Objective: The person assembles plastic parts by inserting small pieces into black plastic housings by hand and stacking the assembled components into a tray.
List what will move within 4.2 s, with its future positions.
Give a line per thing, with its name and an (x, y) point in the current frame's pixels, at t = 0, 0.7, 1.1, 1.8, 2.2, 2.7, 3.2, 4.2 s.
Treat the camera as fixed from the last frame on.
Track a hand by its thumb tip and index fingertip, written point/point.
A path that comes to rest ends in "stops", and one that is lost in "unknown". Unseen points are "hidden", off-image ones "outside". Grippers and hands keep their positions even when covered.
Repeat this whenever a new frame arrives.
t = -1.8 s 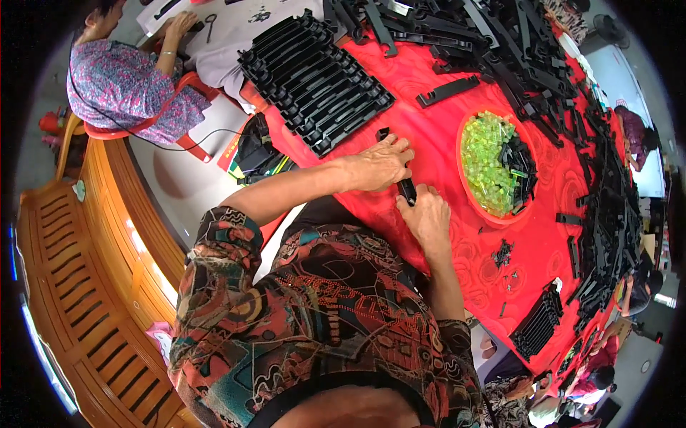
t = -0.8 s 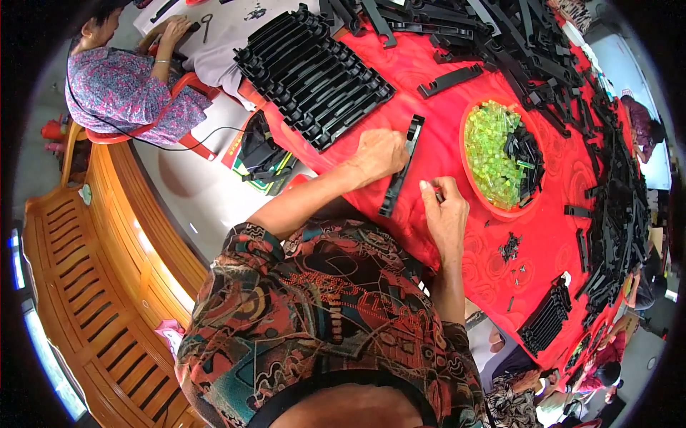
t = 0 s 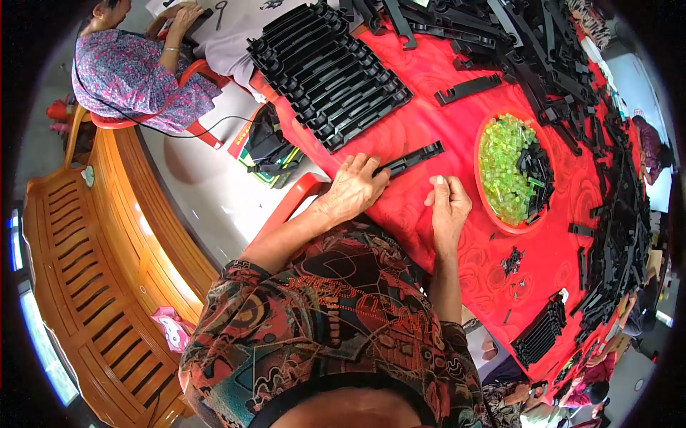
long black plastic housing: (400, 165) (404, 163) (404, 162) (403, 165) (399, 166) (400, 163) (338, 71) (313, 53)
thin metal ring-handled tool: (440, 180) (434, 160) (428, 155) hidden hidden hidden (441, 188) (440, 190)
left hand: (383, 184)/(385, 171) (382, 183)/(398, 162) (383, 184)/(400, 160) (383, 186)/(400, 162) (384, 185)/(393, 167) (386, 183)/(384, 171) (334, 94)/(327, 85) (312, 68)/(307, 59)
right hand: (439, 177)/(432, 182) (460, 141)/(449, 128) (444, 133)/(435, 122) (438, 129)/(425, 121) (435, 128)/(421, 122) (465, 161)/(460, 148) (456, 174)/(447, 166) (449, 176)/(440, 167)

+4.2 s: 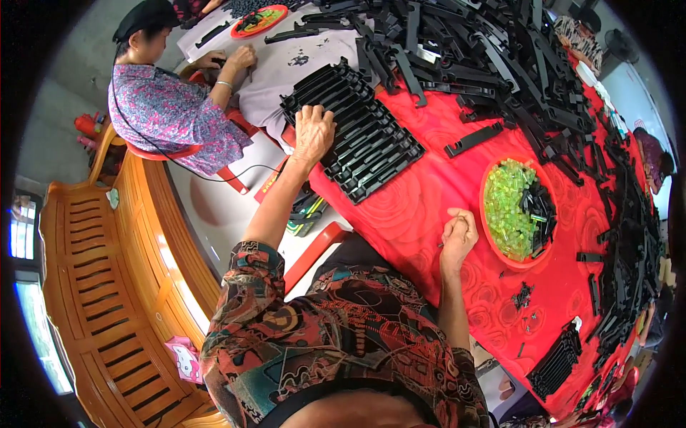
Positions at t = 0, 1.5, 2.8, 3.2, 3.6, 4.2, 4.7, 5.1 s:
long black plastic housing: (475, 139) (465, 162) (435, 200) (436, 202) (436, 202) (429, 210) (425, 212) (423, 211)
thin metal ring-handled tool: (450, 233) hidden (515, 236) hidden hidden hidden (453, 215) (443, 215)
left hand: (333, 125)/(329, 116) (411, 215)/(409, 212) (407, 220)/(412, 203) (409, 220)/(411, 200) (409, 219)/(411, 201) (404, 228)/(406, 209) (404, 230)/(405, 210) (407, 230)/(412, 215)
right hand: (457, 220)/(449, 212) (435, 180)/(447, 176) (510, 229)/(513, 225) (512, 212)/(518, 208) (510, 210)/(517, 206) (535, 217)/(539, 211) (438, 202)/(442, 207) (433, 205)/(438, 207)

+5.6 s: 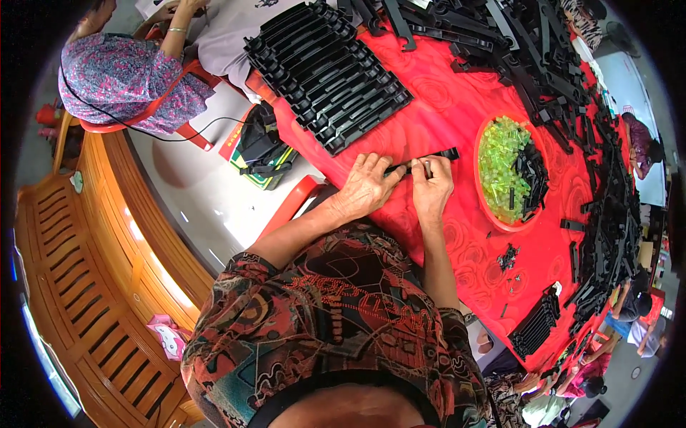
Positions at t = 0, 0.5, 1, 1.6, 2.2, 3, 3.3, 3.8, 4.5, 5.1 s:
small black plastic cover: hidden hidden hidden hidden hidden (511, 199) (514, 197) (518, 202) (438, 195) (421, 191)
thin metal ring-handled tool: (428, 170) (427, 169) (441, 166) (418, 165) hidden hidden hidden hidden (467, 200) hidden
left hand: (391, 184)/(401, 167) (390, 183)/(401, 166) (393, 183)/(396, 169) (392, 185)/(403, 166) (391, 185)/(403, 164) (387, 182)/(396, 166) (384, 173)/(397, 160) (405, 188)/(413, 174) (420, 194)/(427, 201) (412, 195)/(412, 198)
right hand: (417, 161)/(422, 161) (420, 164)/(425, 162) (424, 160)/(430, 163) (416, 161)/(421, 162) (409, 166)/(415, 165) (422, 172)/(426, 164) (506, 190)/(516, 187) (510, 193)/(516, 196) (449, 198)/(445, 189) (428, 186)/(432, 185)

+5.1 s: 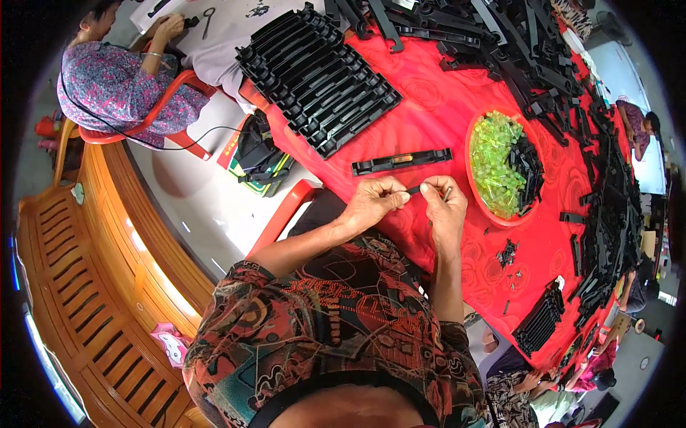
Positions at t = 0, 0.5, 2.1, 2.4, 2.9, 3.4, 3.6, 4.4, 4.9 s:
small black plastic cover: (415, 190) (410, 162) (405, 159) (406, 159) (406, 159) (410, 158) (410, 157) hidden hidden
left hand: (407, 195)/(407, 198) (378, 181)/(380, 165) (384, 178)/(395, 162) (383, 176)/(397, 161) (384, 178)/(396, 161) (389, 173)/(396, 162) (392, 173)/(400, 160) (387, 178)/(404, 162) (387, 179)/(404, 162)
right hand: (422, 185)/(426, 184) (422, 155)/(425, 160) (417, 154)/(421, 160) (417, 155)/(424, 158) (416, 154)/(424, 158) (426, 147)/(426, 154) (459, 153)/(442, 152) (465, 136)/(447, 129) (456, 134)/(439, 128)

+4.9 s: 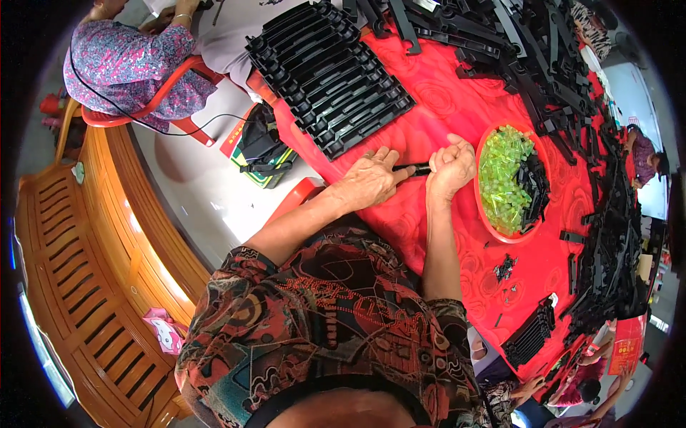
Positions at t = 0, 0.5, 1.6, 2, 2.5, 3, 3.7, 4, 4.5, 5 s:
long black plastic housing: (416, 169) (414, 169) (353, 80) (309, 59) (320, 56) hidden hidden hidden hidden hidden
long black plastic housing: hidden hidden hidden hidden hidden hidden hidden hidden (524, 80) (442, 171)
left hand: (392, 184)/(411, 168) (393, 183)/(408, 168) (345, 107)/(343, 95) (313, 82)/(311, 71) (315, 77)/(313, 65) (400, 165)/(394, 163) (395, 183)/(391, 178) (396, 183)/(395, 178) (398, 180)/(395, 176) (391, 175)/(397, 158)
right hand: (467, 145)/(450, 137) (456, 130)/(440, 127) (394, 189)/(397, 189) (392, 190)/(395, 190) (392, 190)/(395, 192) (396, 194)/(398, 195) (508, 93)/(526, 98) (502, 82)/(521, 86) (527, 95)/(543, 91) (490, 177)/(500, 177)

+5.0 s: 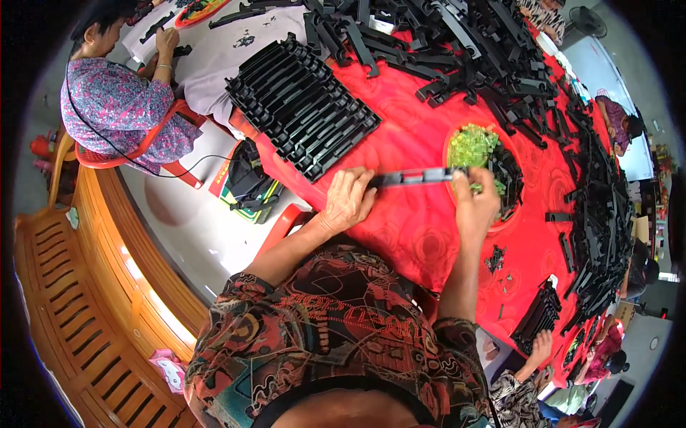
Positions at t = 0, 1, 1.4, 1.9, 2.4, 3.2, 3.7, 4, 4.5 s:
long black plastic housing: (415, 177) (400, 193) (402, 193) (402, 193) (402, 194) (388, 198) (395, 196) stops
small green level vial: hidden hidden hidden hidden (462, 178) (408, 197) (396, 195) (396, 194) hidden
thin metal ring-handled tool: hidden (473, 219) (503, 202) hidden hidden (428, 200) (418, 203) (416, 203) hidden
left hand: (370, 189)/(372, 172) (370, 201)/(372, 180) (372, 201)/(373, 183) (373, 202)/(374, 183) (373, 202)/(374, 183) (372, 210)/(373, 188) (372, 212)/(378, 192) (375, 211)/(388, 194) (378, 210)/(388, 195)
right hand: (460, 172)/(469, 171) (466, 210)/(471, 206) (497, 196)/(501, 192) (476, 185)/(479, 178) (456, 177)/(461, 177) (412, 188)/(416, 188) (407, 189)/(409, 195) (407, 190)/(408, 195) (401, 198)/(404, 193)

